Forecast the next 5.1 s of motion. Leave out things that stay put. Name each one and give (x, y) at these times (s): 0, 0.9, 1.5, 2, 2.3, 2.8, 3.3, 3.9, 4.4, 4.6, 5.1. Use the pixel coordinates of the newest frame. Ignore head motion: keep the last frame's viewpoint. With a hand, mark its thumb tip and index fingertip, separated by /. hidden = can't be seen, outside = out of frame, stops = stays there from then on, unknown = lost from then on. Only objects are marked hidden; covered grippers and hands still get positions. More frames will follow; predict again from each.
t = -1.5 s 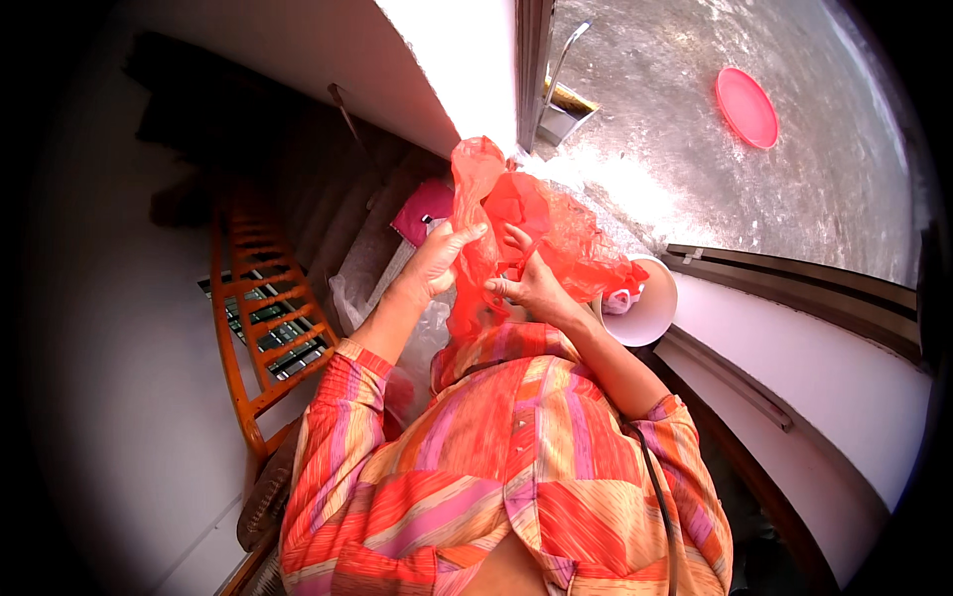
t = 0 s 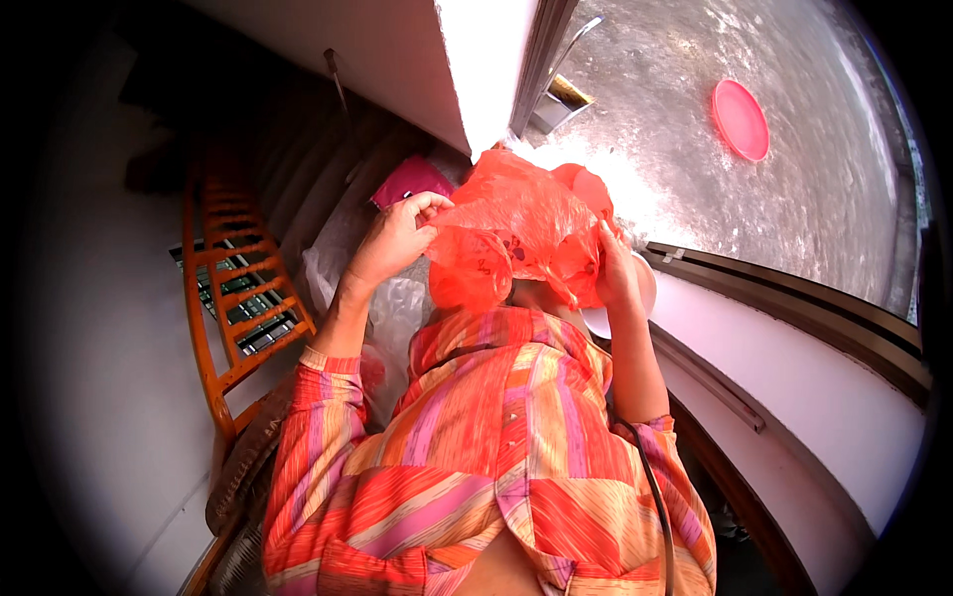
red plastic bag: (499, 231) (489, 258) (428, 227) (401, 247) (416, 245) (447, 244) (597, 165) (697, 72) (656, 26) (656, 10) outside
red plastic bag: (584, 216) (571, 221) (553, 245) (580, 245) (600, 254) (706, 248) (731, 216) (763, 162) (782, 154) (787, 140) (785, 62)
left hand: (437, 224)/(447, 207) (468, 211)/(471, 197) (378, 235)/(376, 230) (375, 251)/(371, 248) (380, 249)/(379, 247) (429, 244)/(430, 238) (593, 177)/(599, 173) (687, 56)/(685, 59) (643, 13)/(640, 17) outside/(641, 1) outside
right hand: (605, 224)/(589, 219) (613, 225)/(599, 223) (611, 250)/(617, 228) (643, 262)/(653, 232) (675, 258)/(690, 230) (784, 281)/(805, 265) (769, 209)/(782, 200) (788, 191)/(787, 185) (806, 176)/(804, 174) (802, 155)/(800, 154) (788, 58)/(785, 56)

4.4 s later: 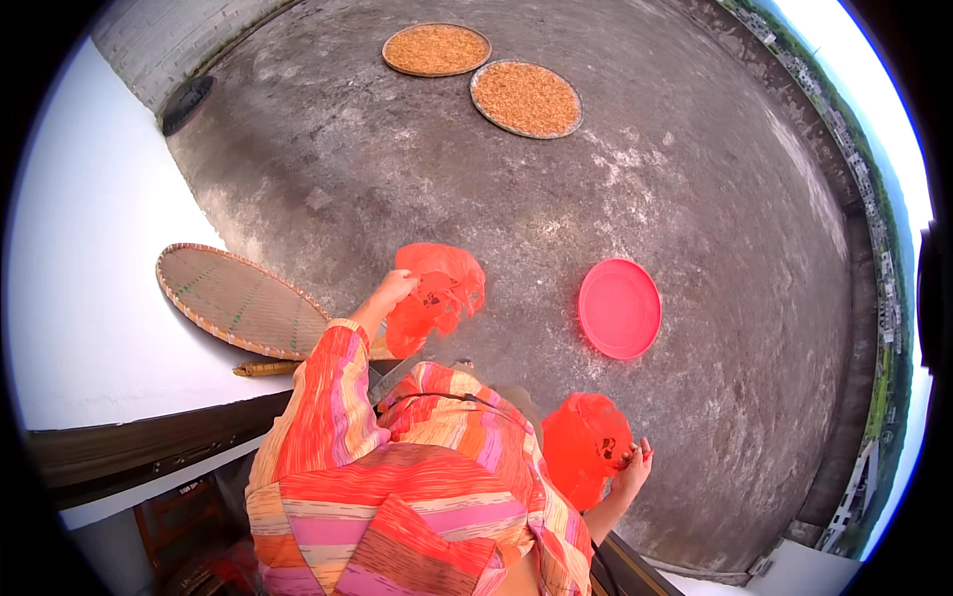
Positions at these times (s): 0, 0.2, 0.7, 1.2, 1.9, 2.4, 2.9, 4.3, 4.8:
red plastic bag: (435, 294) (448, 258) (443, 215) (435, 165) (396, 74) (397, 75) (416, 95) (430, 86) (447, 81)
red plastic bag: (585, 447) (615, 410) (646, 275) (619, 148) (573, 113) (570, 161) (547, 163) (543, 155) (543, 155)
brown woven tray of dried slices: (436, 49) (436, 49) (436, 49) (436, 49) (436, 49) (436, 49) (436, 49) (452, 56) (452, 60)
left hand: (414, 284)/(415, 285) (429, 248)/(428, 250) (414, 227)/(414, 227) (413, 171)/(416, 171) (386, 80)/(379, 81) (398, 81)/(393, 77) (430, 102)/(428, 99) (446, 74)/(447, 72) (444, 83)/(444, 80)
right hand: (636, 452)/(640, 443) (651, 407)/(652, 400) (668, 237)/(665, 234) (654, 150)/(651, 150) (601, 123)/(600, 126) (587, 168)/(587, 171) (539, 166)/(537, 169) (448, 97)/(446, 92) (468, 99)/(464, 97)

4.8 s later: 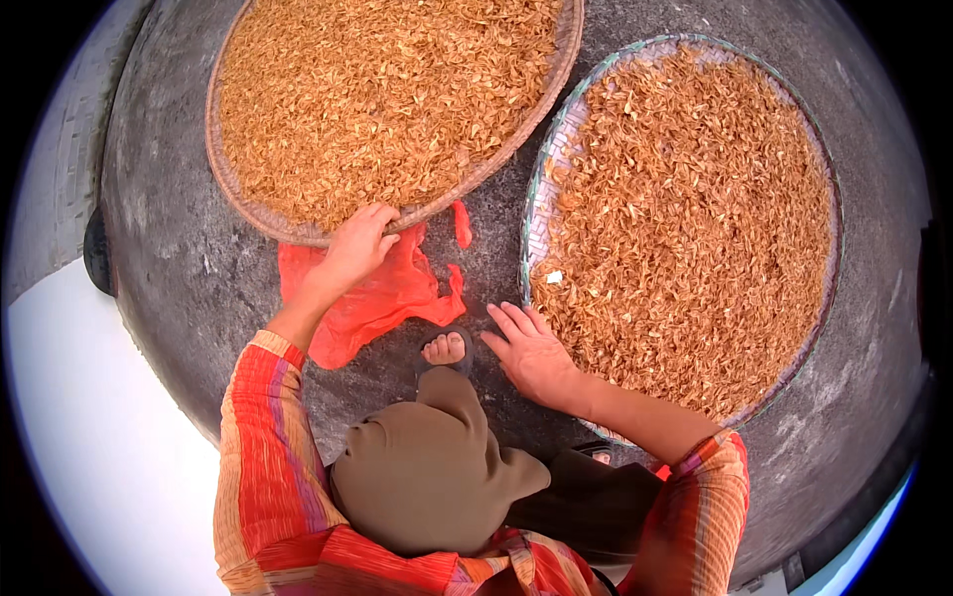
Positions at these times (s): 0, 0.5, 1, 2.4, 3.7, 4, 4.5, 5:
brown woven tray of dried slices: (390, 92) (390, 30) stops
small white scrap: (554, 277) hidden hidden (571, 248) (570, 259) stops
left hand: (397, 235)/(396, 215) (522, 192)/(507, 159) (550, 263)/(555, 250) (558, 227)/(552, 223) (538, 171)/(538, 154) (520, 201)/(520, 190) (536, 142)/(535, 132) (493, 181)/(485, 164)
right hand: (508, 353)/(491, 324) (741, 411)/(753, 413) (709, 413)/(709, 411) unknown

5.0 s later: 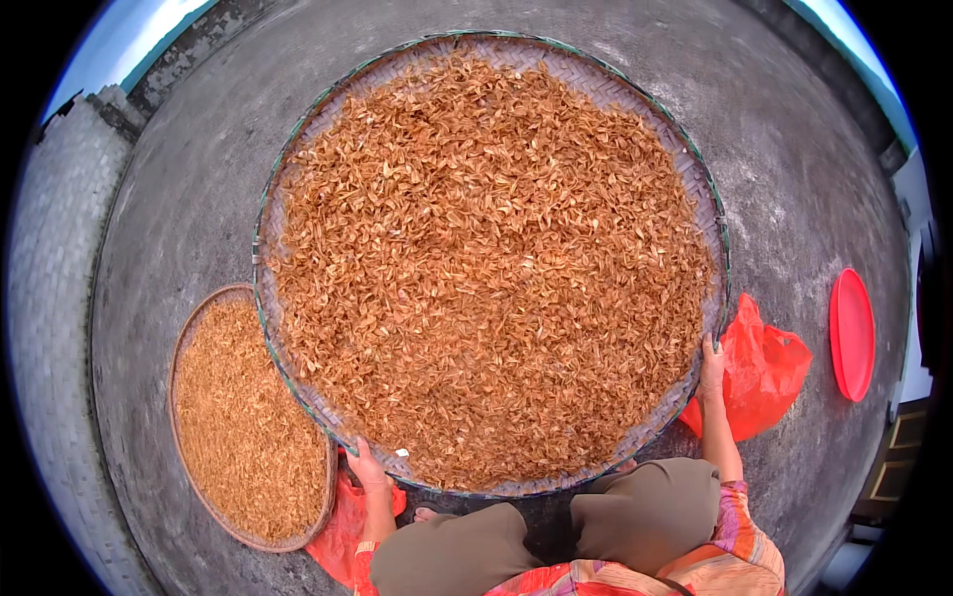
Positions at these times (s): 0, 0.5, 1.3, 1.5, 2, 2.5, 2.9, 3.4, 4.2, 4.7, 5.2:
green-rimmed woven tray of dried slices: (491, 265) (484, 284) (479, 288) (468, 259) (492, 304) (498, 299) stops
left hand: (357, 435)/(349, 427) (332, 425)/(332, 417) (332, 425)/(331, 420) (338, 442)/(329, 433) (351, 424)/(346, 414) (344, 368)/(318, 345) (374, 316)/(357, 296) (385, 196)/(372, 173) (345, 267)/(327, 247) (379, 271)/(375, 250) (432, 245)/(430, 219)
right hand: (708, 327)/(700, 329) (698, 313)/(688, 312) (697, 313)/(687, 311) (703, 313)/(692, 309) (697, 309)/(688, 311) (641, 227)/(649, 195) (532, 170)/(528, 144) (531, 176)/(526, 154) stops

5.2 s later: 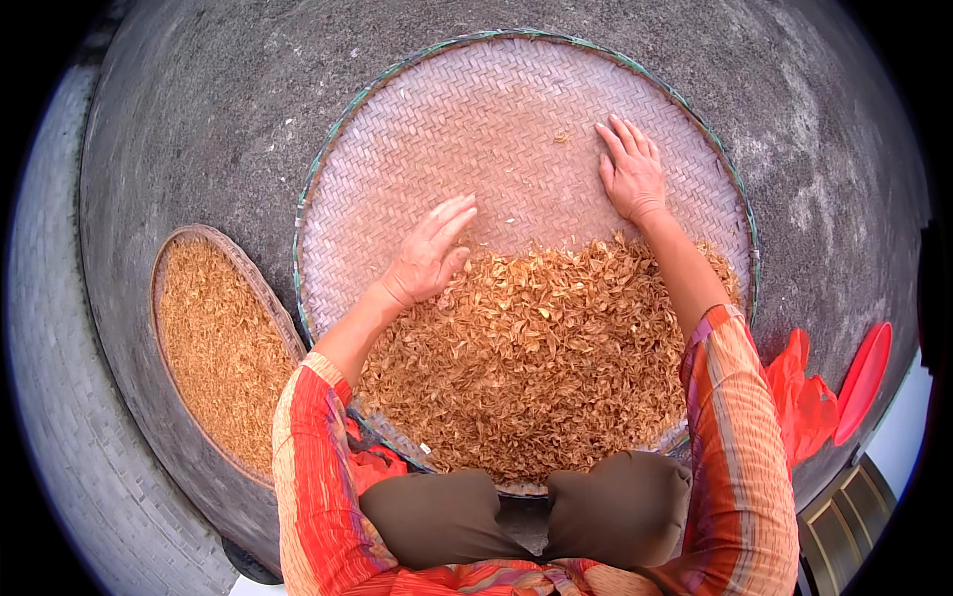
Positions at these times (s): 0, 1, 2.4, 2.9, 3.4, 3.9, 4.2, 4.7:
red plastic bag: (797, 402) (797, 402) (797, 402) (797, 402) (756, 396) (786, 539) (693, 376) (464, 184)
left hand: (467, 242)/(466, 200) (554, 145)/(550, 104) (510, 361)/(504, 326) (514, 335)/(504, 327) (558, 372)/(564, 363) (787, 441)/(835, 417) (541, 277)/(553, 232) (473, 206)/(486, 183)
right hand: (607, 156)/(604, 124) (598, 152)/(595, 121) (579, 335)/(580, 303) (671, 381)/(675, 372) (815, 371)/(825, 359) unknown

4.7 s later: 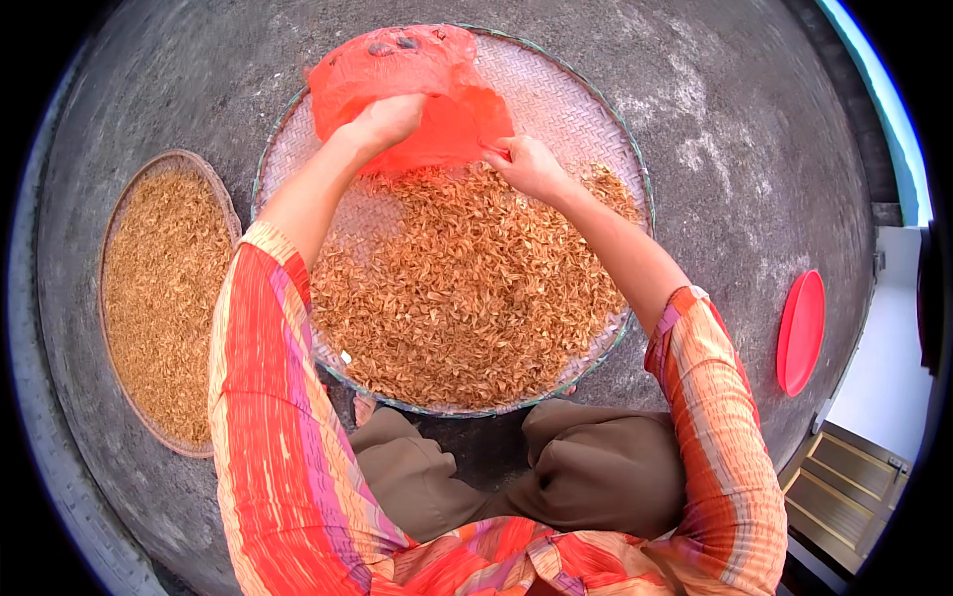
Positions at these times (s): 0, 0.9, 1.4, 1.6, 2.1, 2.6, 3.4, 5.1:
red plastic bag: (410, 92) (405, 124) stops
handful of dried slices: hidden (487, 280) (477, 274) (454, 256) (417, 132) stops
handful of dried slices: hidden hidden hidden hidden hidden (452, 284) (450, 247) hidden
left hand: (413, 109)/(423, 100) (455, 322)/(477, 251) (461, 296)/(472, 244) (446, 279)/(456, 232) (401, 125)/(400, 116) (396, 346)/(356, 280) (461, 271)/(427, 226) (443, 360)/(437, 274)
right hand: (490, 158)/(499, 159) (506, 275)/(521, 236) (482, 258)/(497, 247) (467, 244)/(472, 244) (446, 141)/(445, 135) (514, 245)/(531, 211) (455, 230)/(453, 239) (536, 308)/(570, 276)

